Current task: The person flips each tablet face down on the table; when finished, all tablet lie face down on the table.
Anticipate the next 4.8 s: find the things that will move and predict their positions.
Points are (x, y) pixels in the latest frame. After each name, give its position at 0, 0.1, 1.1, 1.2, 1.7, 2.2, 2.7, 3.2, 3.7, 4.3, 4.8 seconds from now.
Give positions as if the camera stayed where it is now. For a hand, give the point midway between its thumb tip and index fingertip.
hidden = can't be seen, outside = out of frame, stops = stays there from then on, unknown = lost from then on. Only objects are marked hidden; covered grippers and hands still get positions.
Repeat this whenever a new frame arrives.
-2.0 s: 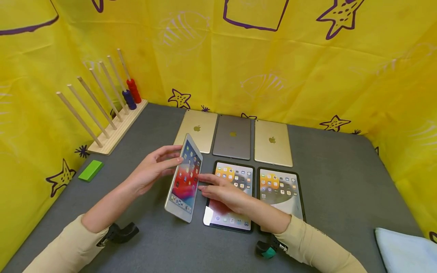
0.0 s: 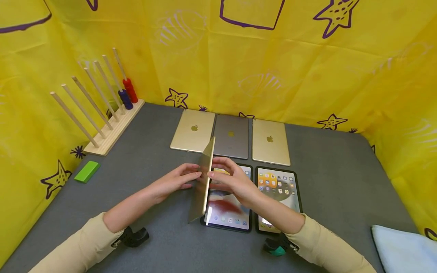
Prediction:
gold tablet with white bezel: (203, 180) (204, 180) (200, 179) (198, 179) (190, 179) (183, 181) (178, 182) stops
left hand: (196, 171) (196, 171) (186, 171) (184, 170) (175, 168) (169, 167) (165, 168) (163, 168) (164, 170) (165, 170) (172, 165)
right hand: (207, 168) (208, 168) (213, 172) (213, 173) (208, 176) (203, 177) (200, 179) (198, 183) (195, 186) (194, 189) (201, 185)

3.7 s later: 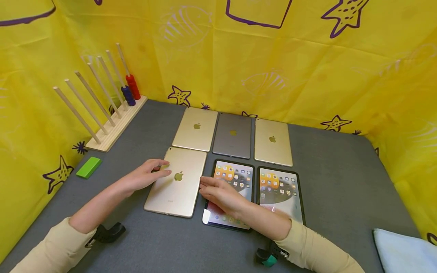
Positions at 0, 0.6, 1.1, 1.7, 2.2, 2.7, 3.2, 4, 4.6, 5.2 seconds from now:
silver tablet with black bezel: (229, 195) (229, 195) (229, 195) (229, 195) (229, 195) (229, 195) (229, 195) (225, 189) (220, 186) (218, 183)
left hand: (166, 168) (167, 168) (174, 163) (203, 172) (208, 177) (207, 176) (206, 174) (202, 169) (201, 164) (204, 159)
right hand: (197, 185) (196, 188) (203, 184) (240, 182) (250, 186) (252, 185) (252, 185) (247, 183) (239, 182) (231, 183)

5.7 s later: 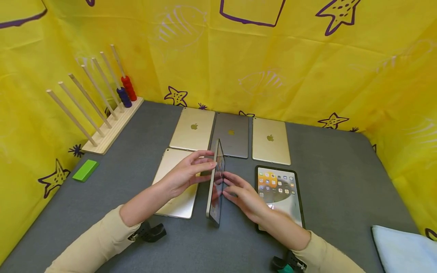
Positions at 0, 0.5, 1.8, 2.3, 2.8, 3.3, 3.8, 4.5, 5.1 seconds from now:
silver tablet with black bezel: (216, 183) (218, 183) (221, 182) (225, 183) (230, 184) (235, 186) (229, 188) (226, 188) (226, 188)
left hand: (211, 159) (216, 161) (219, 165) (219, 171) (219, 178) (218, 178) (213, 175) (207, 173) (206, 174)
right hand: (222, 182) (222, 177) (220, 169) (225, 170) (235, 172) (246, 177) (250, 183) (248, 185) (246, 187)

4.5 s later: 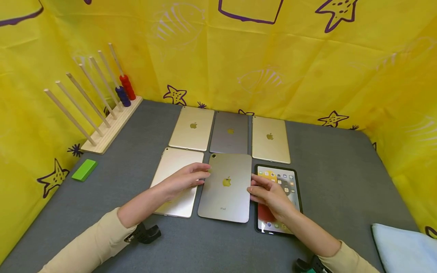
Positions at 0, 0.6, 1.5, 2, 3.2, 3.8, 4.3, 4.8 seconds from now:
left hand: (206, 172) (206, 173) (205, 173) (205, 173) (247, 181) (253, 185) stops
right hand: (247, 184) (246, 186) (247, 186) (248, 187) (284, 172) (297, 181) stops

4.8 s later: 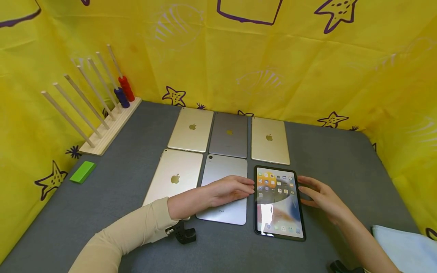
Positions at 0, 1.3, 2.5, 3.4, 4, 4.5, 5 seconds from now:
silver tablet with black bezel: (278, 202) (275, 198) (262, 187) (261, 185) (263, 182) (267, 183) (272, 184)
left hand: (252, 188) (248, 185) (247, 168) (253, 166) (257, 166) (261, 168) (261, 173)
right hand: (298, 182) (294, 181) (268, 180) (260, 181) (262, 173) (263, 176) (271, 173)

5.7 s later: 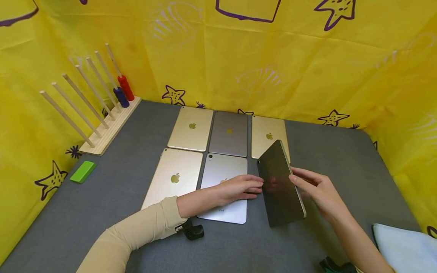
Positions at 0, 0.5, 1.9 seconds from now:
silver tablet with black bezel: (280, 185) (285, 187) (276, 194)
right hand: (289, 173) (300, 178) (296, 192)

